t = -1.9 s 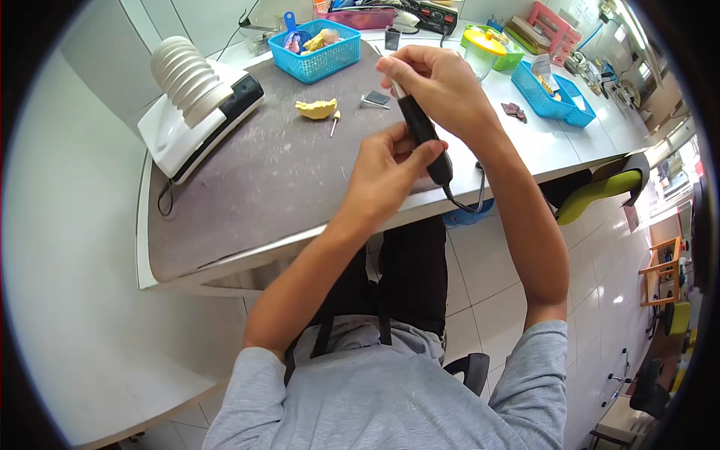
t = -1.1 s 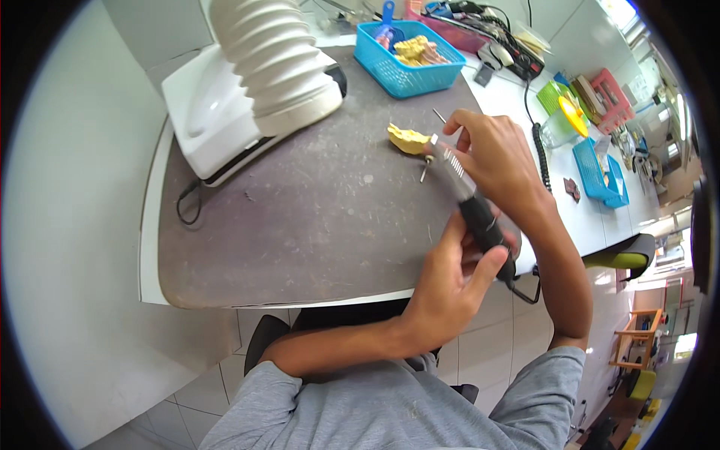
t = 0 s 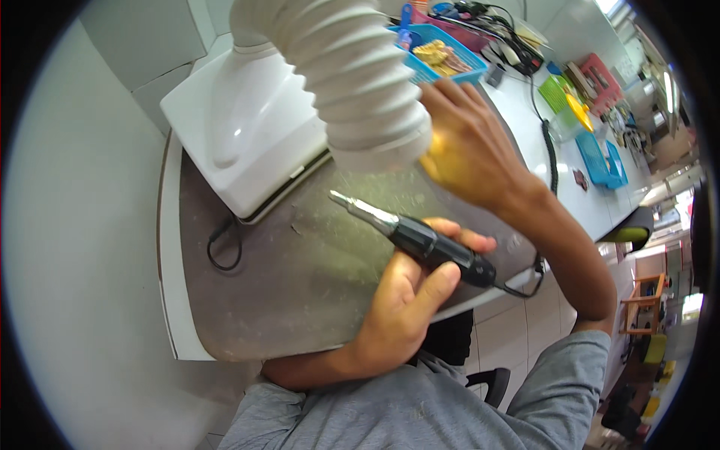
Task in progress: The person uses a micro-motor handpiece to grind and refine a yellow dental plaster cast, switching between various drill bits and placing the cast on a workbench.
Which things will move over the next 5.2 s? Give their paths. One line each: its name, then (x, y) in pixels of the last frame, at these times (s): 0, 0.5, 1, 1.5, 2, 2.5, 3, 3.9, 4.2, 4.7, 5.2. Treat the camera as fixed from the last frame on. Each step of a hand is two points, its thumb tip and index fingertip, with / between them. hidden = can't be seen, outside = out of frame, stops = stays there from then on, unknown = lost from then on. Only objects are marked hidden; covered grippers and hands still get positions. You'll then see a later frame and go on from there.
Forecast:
black micro-motor handpiece: (419, 240) (429, 230) (496, 246) (498, 254) (494, 251) (494, 248) (500, 237) (585, 266) (556, 199) (531, 197) (526, 181)
yellow-tipped polishing bit: hidden hidden (504, 120) (509, 132) (476, 159) (448, 162) (444, 161) (538, 353) (476, 235) (451, 229) (435, 158)
yellow dental plaster cast: (457, 163) (457, 163) (457, 163) (457, 163) (457, 163) (457, 163) (457, 163) (461, 157) (462, 155) (456, 136) (455, 139)
left hand: (454, 267)/(455, 221) (449, 235)/(455, 213) (516, 265)/(514, 239) (522, 283)/(516, 255) (520, 279)/(514, 253) (517, 271)/(515, 246) (521, 271)/(518, 240) (489, 194)/(513, 148) (439, 183)/(443, 160) (431, 185)/(446, 158) (382, 187)/(370, 167)
right hand: (421, 129)/(391, 89) (464, 164)/(474, 148) (492, 108)/(472, 98) (495, 129)/(471, 117) (481, 156)/(459, 151) (486, 135)/(471, 128) (492, 246)/(486, 214) (561, 320)/(526, 335) (502, 239)/(477, 243) (483, 234)/(460, 237) (457, 176)/(440, 166)

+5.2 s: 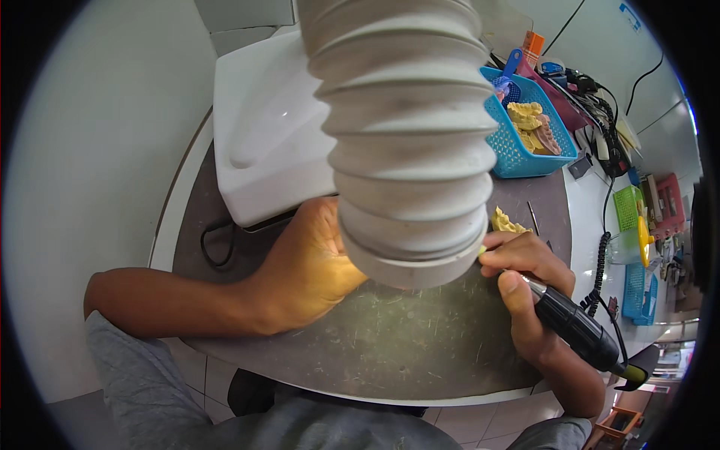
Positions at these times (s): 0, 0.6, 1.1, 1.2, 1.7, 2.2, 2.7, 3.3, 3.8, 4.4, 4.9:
black micro-motor handpiece: (565, 318) (522, 356) (522, 351) (520, 350) (516, 353) (514, 353) (512, 352) (512, 352) (518, 339) (525, 325) (513, 326)
left hand: (409, 255)/(408, 221) (401, 264)/(419, 224) (403, 259)/(413, 198) (404, 259)/(411, 200) (405, 268)/(416, 217) (407, 273)/(417, 218) (407, 269)/(415, 219) (408, 267)/(416, 213) (405, 269)/(415, 218) (410, 255)/(415, 199) (392, 290)/(411, 256)
right hand: (497, 277)/(484, 257) (436, 307)/(476, 274) (437, 296)/(467, 273) (437, 296)/(466, 273) (433, 296)/(461, 273) (428, 295)/(457, 275) (425, 293)/(453, 273) (426, 292)/(455, 268) unknown

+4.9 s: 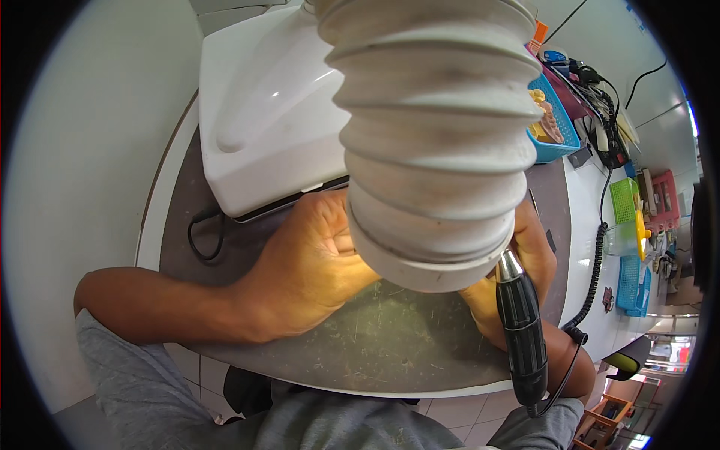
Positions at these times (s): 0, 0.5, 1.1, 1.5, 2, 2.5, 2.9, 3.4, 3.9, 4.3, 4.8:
black micro-motor handpiece: (519, 315) (548, 339) (525, 345) (521, 345) (528, 342) (522, 343) (527, 339) (520, 342) (524, 340) (523, 342) (525, 337)
left hand: (393, 277)/(411, 242) (414, 252)/(423, 216) (412, 260)/(420, 229) (412, 259)/(422, 227) (414, 269)/(420, 234) (410, 263)/(416, 235) (411, 258)/(417, 230) (412, 259)/(422, 227) (417, 257)/(418, 228) (425, 256)/(426, 224) (410, 261)/(419, 225)
right hand: (429, 249)/(457, 217) (471, 277)/(467, 243) (440, 297)/(481, 268) (436, 299)/(471, 274) (444, 292)/(480, 261) (436, 295)/(471, 268) (444, 289)/(478, 257) (433, 295)/(467, 270) (435, 292)/(472, 265) (435, 291)/(473, 266) (442, 291)/(479, 255)

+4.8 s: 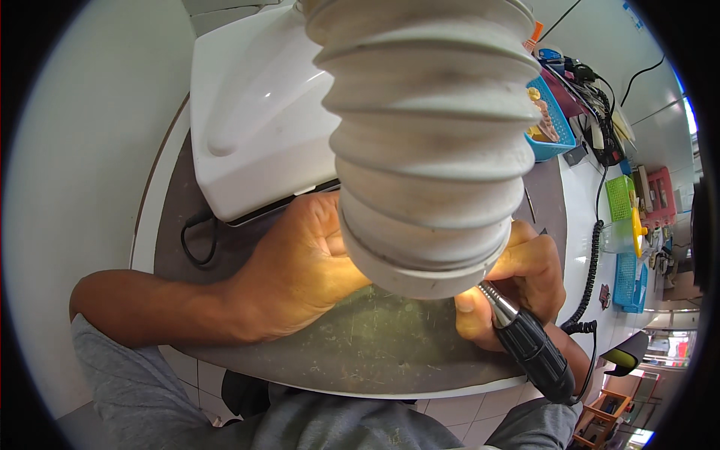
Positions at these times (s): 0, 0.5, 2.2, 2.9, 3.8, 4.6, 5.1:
left hand: (406, 263)/(414, 226) (402, 261)/(414, 225) (409, 265)/(419, 215) (405, 265)/(417, 216) (405, 266)/(417, 218) (414, 269)/(424, 217) (414, 262)/(425, 216)
right hand: (439, 294)/(477, 257) (429, 298)/(464, 269) stops

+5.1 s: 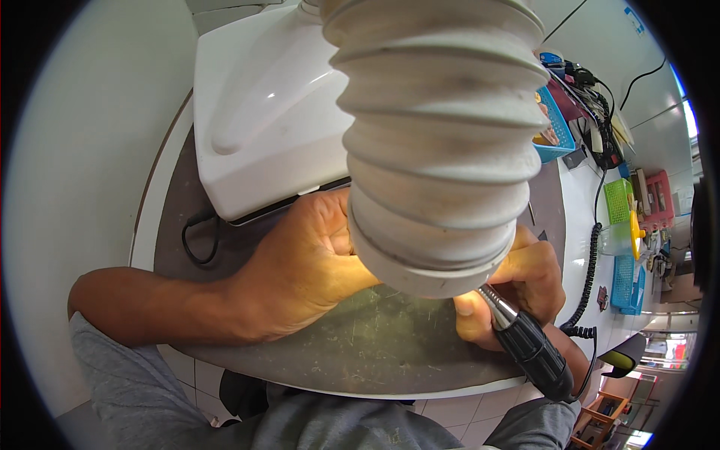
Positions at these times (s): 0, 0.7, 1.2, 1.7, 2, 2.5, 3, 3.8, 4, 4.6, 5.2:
black micro-motor handpiece: (524, 340) (521, 338) (516, 339) (522, 336) (522, 342) (524, 340) (522, 341) (523, 340) (523, 338) (538, 311) (524, 353)
left hand: (415, 263)/(425, 218) (416, 262)/(423, 216) (411, 264)/(421, 215) (413, 264)/(419, 216) (410, 266)/(418, 218) (406, 264)/(415, 204) (412, 264)/(422, 209) (409, 266)/(418, 209) (407, 266)/(417, 205) (408, 256)/(413, 203) (409, 263)/(416, 216)
right hand: (437, 294)/(469, 267) (442, 302)/(477, 267) (430, 296)/(462, 267) (437, 292)/(470, 258) (432, 296)/(462, 266) (440, 290)/(471, 260) (433, 295)/(463, 268) (434, 291)/(464, 264) (437, 290)/(468, 263) (483, 268)/(504, 225) (454, 351)/(451, 269)

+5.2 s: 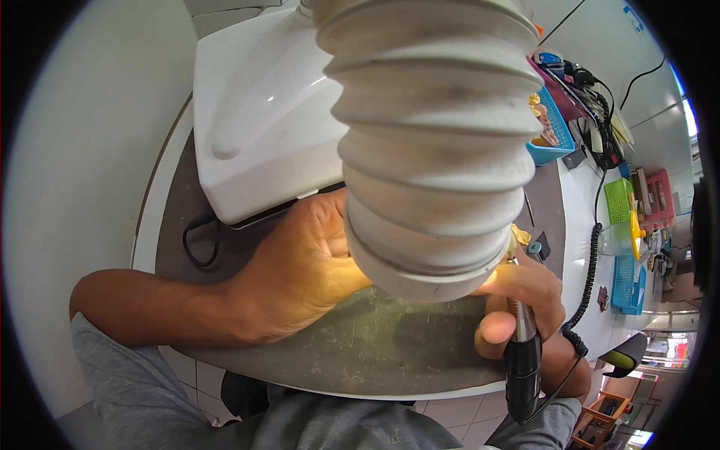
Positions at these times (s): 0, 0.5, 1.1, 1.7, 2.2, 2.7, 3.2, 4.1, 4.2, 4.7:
black micro-motor handpiece: (523, 354) (510, 287) (521, 289) (523, 299) (522, 295) (521, 295) (520, 297) (515, 295) (512, 291) (524, 294)
left hand: (408, 264)/(415, 217) (408, 280)/(411, 216) (402, 262)/(400, 215) (402, 258)/(413, 218) (399, 261)/(407, 218) (402, 269)/(403, 227) (405, 277)/(409, 230) (391, 283)/(392, 243) (406, 268)/(401, 226) (407, 272)/(416, 231)
right hand: (452, 351)/(450, 270) (421, 249)/(440, 208) (433, 251)/(442, 210) (427, 258)/(441, 216) (430, 249)/(442, 212) (429, 250)/(439, 216) (426, 253)/(439, 216) (418, 256)/(435, 219) (416, 256)/(434, 218) (440, 248)/(440, 212)

